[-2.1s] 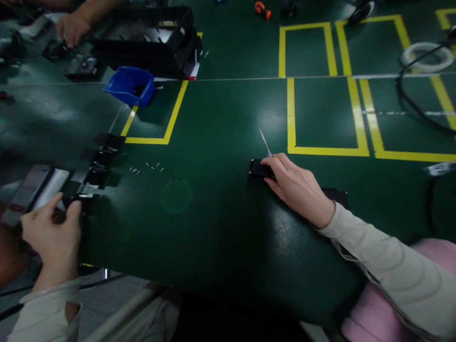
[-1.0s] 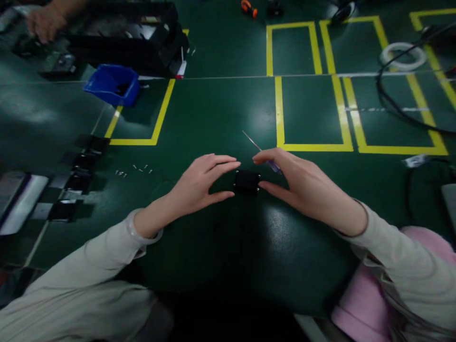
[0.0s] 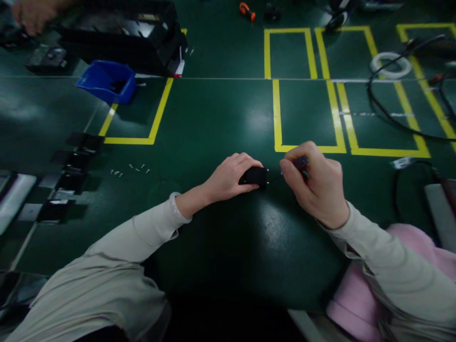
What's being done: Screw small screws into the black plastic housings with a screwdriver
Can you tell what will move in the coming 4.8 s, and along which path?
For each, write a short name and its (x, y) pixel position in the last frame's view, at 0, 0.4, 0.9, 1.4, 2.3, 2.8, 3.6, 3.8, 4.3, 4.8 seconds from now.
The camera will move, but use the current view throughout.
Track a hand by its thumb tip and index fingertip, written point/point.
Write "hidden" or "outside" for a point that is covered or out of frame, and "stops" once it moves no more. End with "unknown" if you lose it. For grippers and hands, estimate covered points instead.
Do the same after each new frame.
screwdriver with purple handle: (291, 168) (290, 170) (285, 175) (285, 177) (283, 174) (284, 171) (284, 172) (284, 170) (288, 168) (289, 159)
black plastic housing: (255, 177) (255, 177) (254, 177) (255, 177) (255, 176) (255, 174) (256, 175) (254, 171) (255, 172) (248, 163)
left hand: (260, 187)/(262, 170) (260, 186)/(262, 170) (260, 186)/(262, 171) (259, 187)/(261, 170) (261, 187)/(261, 170) (259, 184)/(260, 168) (258, 183)/(257, 167) (256, 180)/(255, 164) (251, 178)/(259, 164) (245, 168)/(256, 156)
right hand: (282, 162)/(285, 167) (280, 164)/(282, 170) (279, 171)/(289, 179) (280, 174)/(286, 179) (279, 162)/(283, 164) (280, 159)/(281, 163) (281, 164)/(282, 165) (285, 162)/(279, 161) (284, 158)/(282, 156) (289, 149)/(286, 150)

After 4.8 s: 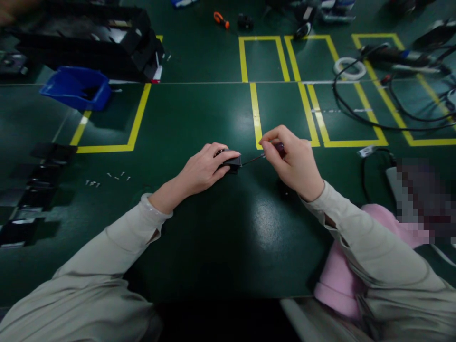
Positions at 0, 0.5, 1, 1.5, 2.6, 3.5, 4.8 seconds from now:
right hand: (264, 145)/(262, 146) (274, 147)/(272, 146) (271, 147)/(270, 153) (272, 146)/(274, 152) stops

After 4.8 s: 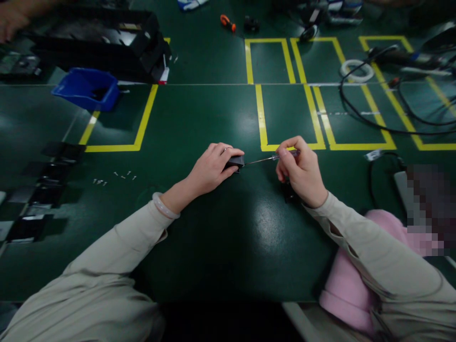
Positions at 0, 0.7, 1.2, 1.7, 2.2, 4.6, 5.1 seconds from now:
screwdriver with purple handle: (275, 158) (275, 157) (275, 158) (272, 158) (260, 162) (262, 161) (267, 159)
black plastic housing: (234, 161) (233, 161) (233, 161) (241, 170) stops
left hand: (237, 167)/(242, 155) (236, 167)/(241, 154) (236, 167)/(241, 154) (247, 178)/(251, 156) (247, 181)/(251, 154) unknown
right hand: (278, 149)/(281, 155) (277, 148)/(280, 154) (277, 151)/(281, 153) (264, 152)/(270, 154) (250, 156)/(256, 156) (252, 163)/(257, 162) (252, 162)/(256, 159)

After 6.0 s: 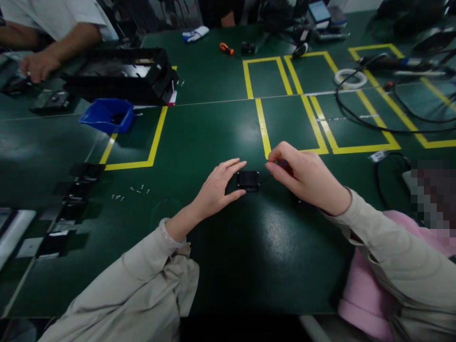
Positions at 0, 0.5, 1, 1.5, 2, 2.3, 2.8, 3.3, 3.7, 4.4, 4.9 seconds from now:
screwdriver with purple handle: (275, 167) (275, 172) (279, 169) (278, 169) (279, 169) (280, 170) (283, 169) stops
left hand: (246, 193)/(244, 164) (237, 246)/(240, 218) (247, 189)/(252, 170) (241, 185)/(249, 172) (242, 183)/(251, 171) (243, 184)/(250, 171) stops
right hand: (266, 167)/(270, 166) (268, 167)/(271, 167) (271, 165)/(272, 165) (273, 162)/(276, 163) (275, 158)/(279, 162) (278, 160)/(285, 168) (284, 158)/(285, 163) (286, 159)/(283, 162) (286, 158)/(283, 160) (287, 159)/(287, 167) (285, 166)/(286, 166)

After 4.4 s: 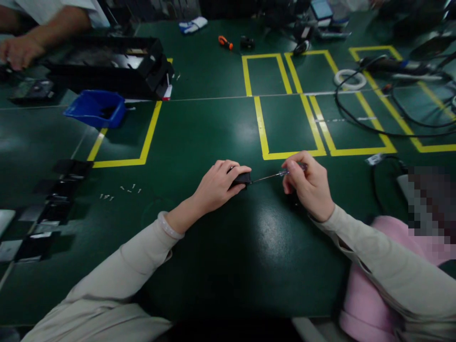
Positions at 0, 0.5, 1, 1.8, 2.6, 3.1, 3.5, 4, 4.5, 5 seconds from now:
right hand: (287, 162)/(286, 169) (284, 168)/(285, 169) (285, 167)/(286, 168) (283, 170)/(284, 173) (286, 167)/(285, 168) (289, 163)/(290, 164) (289, 166)/(289, 165) stops

